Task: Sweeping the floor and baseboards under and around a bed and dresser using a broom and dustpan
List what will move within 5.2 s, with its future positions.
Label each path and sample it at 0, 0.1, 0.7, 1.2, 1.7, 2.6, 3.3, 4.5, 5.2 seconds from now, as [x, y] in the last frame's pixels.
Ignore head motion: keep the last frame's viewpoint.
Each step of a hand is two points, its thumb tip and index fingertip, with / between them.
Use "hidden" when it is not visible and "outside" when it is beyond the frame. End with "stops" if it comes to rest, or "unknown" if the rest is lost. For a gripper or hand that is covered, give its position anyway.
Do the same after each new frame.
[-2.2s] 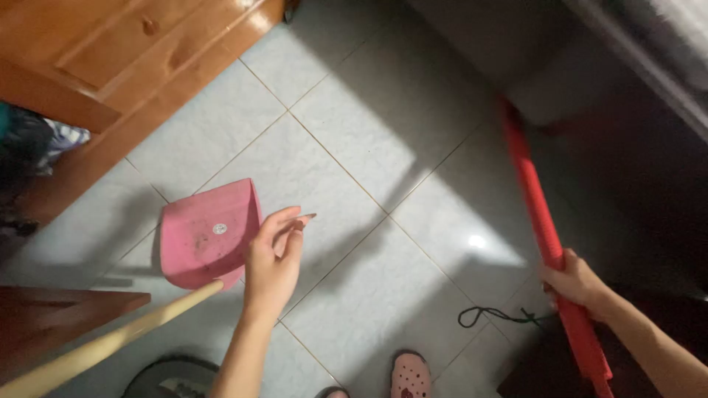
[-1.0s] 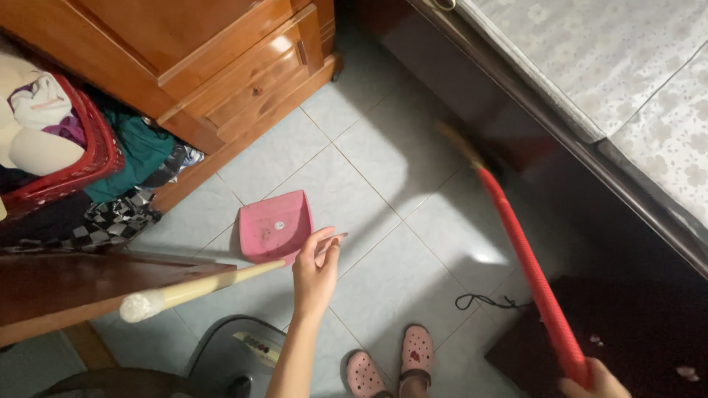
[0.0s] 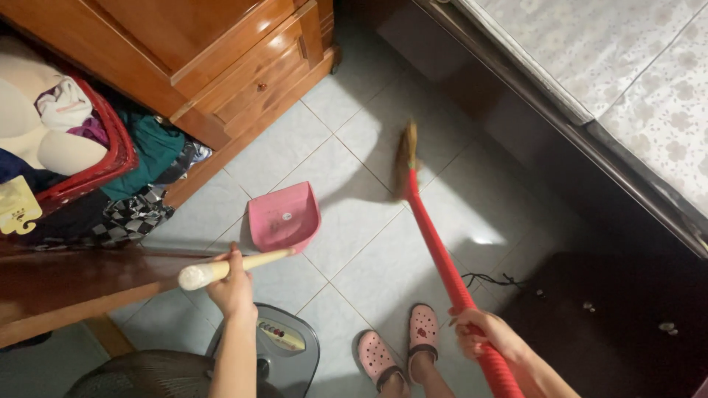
red-handled straw broom: [440, 256] [454, 255] [478, 245] [442, 212] [426, 210] [455, 156] [427, 231] [411, 246] [402, 149]
pink long-handled dustpan: [284, 230] [284, 231] [310, 221] [320, 202] [327, 195] [313, 211] [312, 217] [309, 236] [292, 246]
left hand: [235, 253]/[231, 256] [239, 252]/[237, 257] [277, 236]/[275, 244] [293, 199]/[284, 183] [287, 186]/[280, 165] [280, 217]/[281, 213] [269, 219]/[271, 216] [277, 259]/[272, 261] [247, 292]/[249, 286]
right hand: [458, 323]/[451, 312] [474, 329]/[468, 322] [476, 294]/[486, 304] [443, 247]/[445, 249] [441, 257]/[440, 259] [482, 202]/[488, 207] [508, 300]/[506, 291] [504, 329]/[495, 312] [417, 177]/[424, 179]

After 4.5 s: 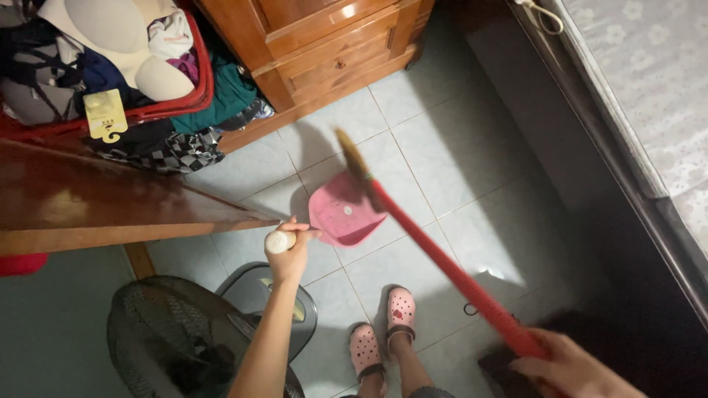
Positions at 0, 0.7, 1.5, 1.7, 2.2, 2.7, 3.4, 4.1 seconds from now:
red-handled straw broom: [440, 260] [456, 164] [465, 219] [495, 200] [448, 257] [450, 251] [405, 273] [506, 225]
pink long-handled dustpan: [337, 218] [319, 223] [319, 228] [318, 235] [321, 241] [320, 245] [314, 252] [321, 229]
left hand: [312, 233]/[309, 233] [278, 254]/[281, 249] [272, 259]/[274, 255] [277, 271]/[280, 270] [286, 285]/[288, 280] [290, 290]/[290, 286] [288, 300]/[287, 294] [291, 265]/[296, 263]
right hand: [509, 367]/[503, 348] [463, 196]/[467, 199] [569, 305]/[562, 290] [540, 261]/[544, 255] [466, 301]/[476, 292] [518, 321]/[513, 298] [445, 314]/[440, 293] [546, 287]/[546, 282]

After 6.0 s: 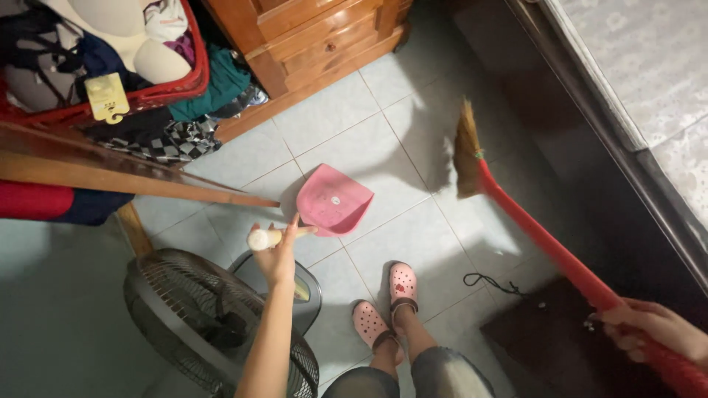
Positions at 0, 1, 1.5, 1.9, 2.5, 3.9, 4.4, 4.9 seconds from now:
red-handled straw broom: [544, 240] [513, 223] [537, 223] [544, 228] [543, 197] [565, 201] [557, 202] [533, 196]
pink long-handled dustpan: [327, 211] [327, 190] stops
left hand: [299, 223]/[264, 224] [420, 272]/[419, 266] [437, 206]/[440, 207] [457, 202]/[458, 205] [480, 214]/[478, 215] [508, 212]/[510, 213] [466, 180]/[471, 178] [466, 173]/[470, 174]
right hand: [642, 309]/[636, 306] [464, 241]/[465, 245] [478, 211]/[489, 227] [500, 215]/[509, 229] [518, 200]/[519, 204] [548, 201]/[547, 204] [537, 215]/[543, 222] [519, 240]/[517, 233]

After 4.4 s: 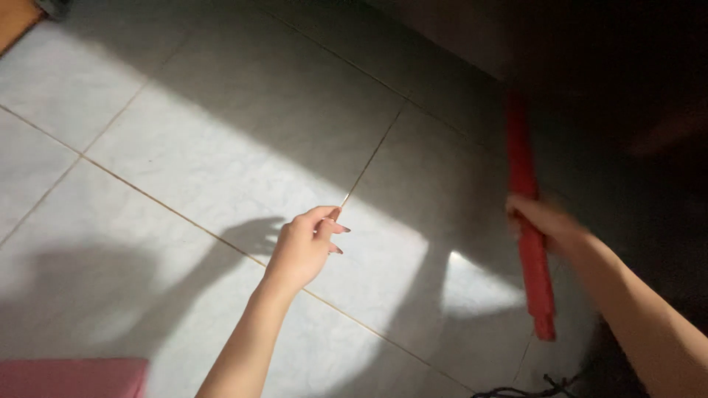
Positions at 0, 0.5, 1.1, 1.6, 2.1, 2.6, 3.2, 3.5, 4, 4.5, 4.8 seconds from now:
red-handled straw broom: [520, 166] [487, 187] [481, 200] [545, 188] [517, 187] [464, 100] [422, 79] [400, 102] [415, 122] [393, 127] [403, 140]
left hand: [330, 223]/[341, 211] [297, 224]/[317, 214] [305, 253]/[329, 239] [211, 216]/[229, 199] [146, 197]/[173, 192] [145, 190]/[172, 196] [96, 208]/[127, 202] [105, 199]/[136, 190] [67, 193]/[118, 190] outside/[47, 227] outside/[6, 211]
right hand: [503, 206]/[515, 209] [515, 306]/[500, 286] outside [501, 231]/[506, 242] [519, 144]/[518, 153] [446, 117]/[450, 117] [443, 143]/[451, 149] [479, 207]/[491, 210] [558, 300]/[549, 282] [396, 197]/[403, 196] [422, 236]/[421, 236]

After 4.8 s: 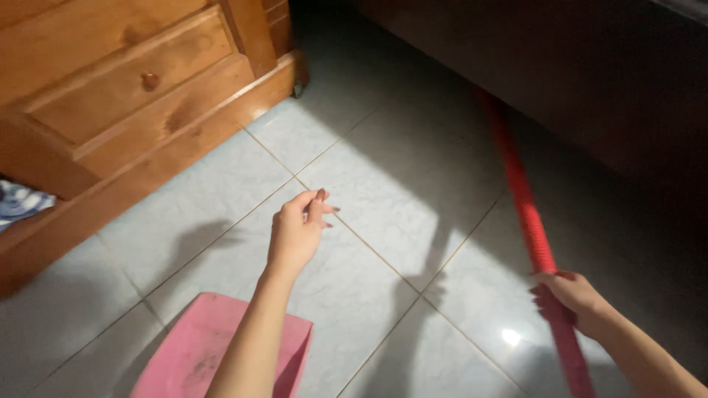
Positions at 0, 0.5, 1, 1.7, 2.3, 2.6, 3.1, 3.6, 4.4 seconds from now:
red-handled straw broom: [524, 205] [532, 171] [477, 125] [449, 110] [483, 177] [517, 162] [490, 129] [446, 104] [426, 99]
left hand: [319, 195]/[330, 199] [355, 180]/[364, 179] [338, 167]/[343, 164] [338, 170]/[345, 166] [361, 166]/[373, 166] [360, 171]/[372, 169] [314, 175]/[324, 172] [296, 179]/[304, 184] [298, 173]/[307, 181]
right hand: [534, 275]/[530, 277] [521, 187]/[522, 209] [459, 135]/[467, 145] [461, 155]/[475, 157] [599, 285]/[602, 287] [619, 295]/[621, 292] [476, 160]/[486, 168] [432, 127]/[441, 130] [454, 141]/[462, 144]

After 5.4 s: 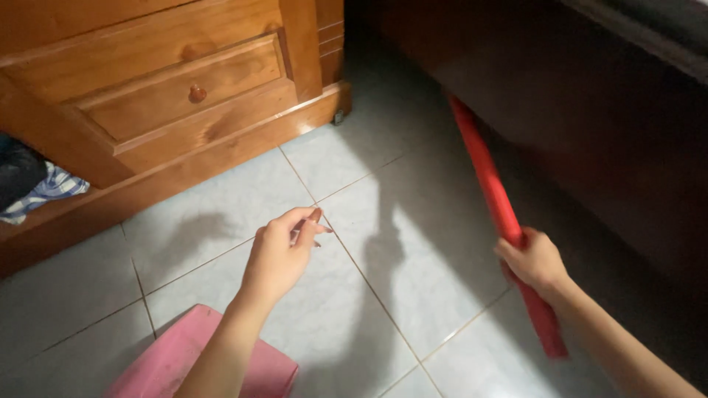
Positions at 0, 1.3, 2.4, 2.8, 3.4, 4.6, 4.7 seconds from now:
red-handled straw broom: [491, 188] [492, 171] outside outside outside [444, 195] [421, 226]
pink long-handled dustpan: [177, 359] [177, 359] [177, 359] [177, 359] [177, 359] [195, 350] [206, 348]
left hand: [313, 224]/[325, 217] [325, 210]/[335, 205] unknown
right hand: [497, 245]/[509, 246] [522, 221]/[545, 216] outside outside outside [578, 343]/[568, 333] [515, 360]/[516, 353]

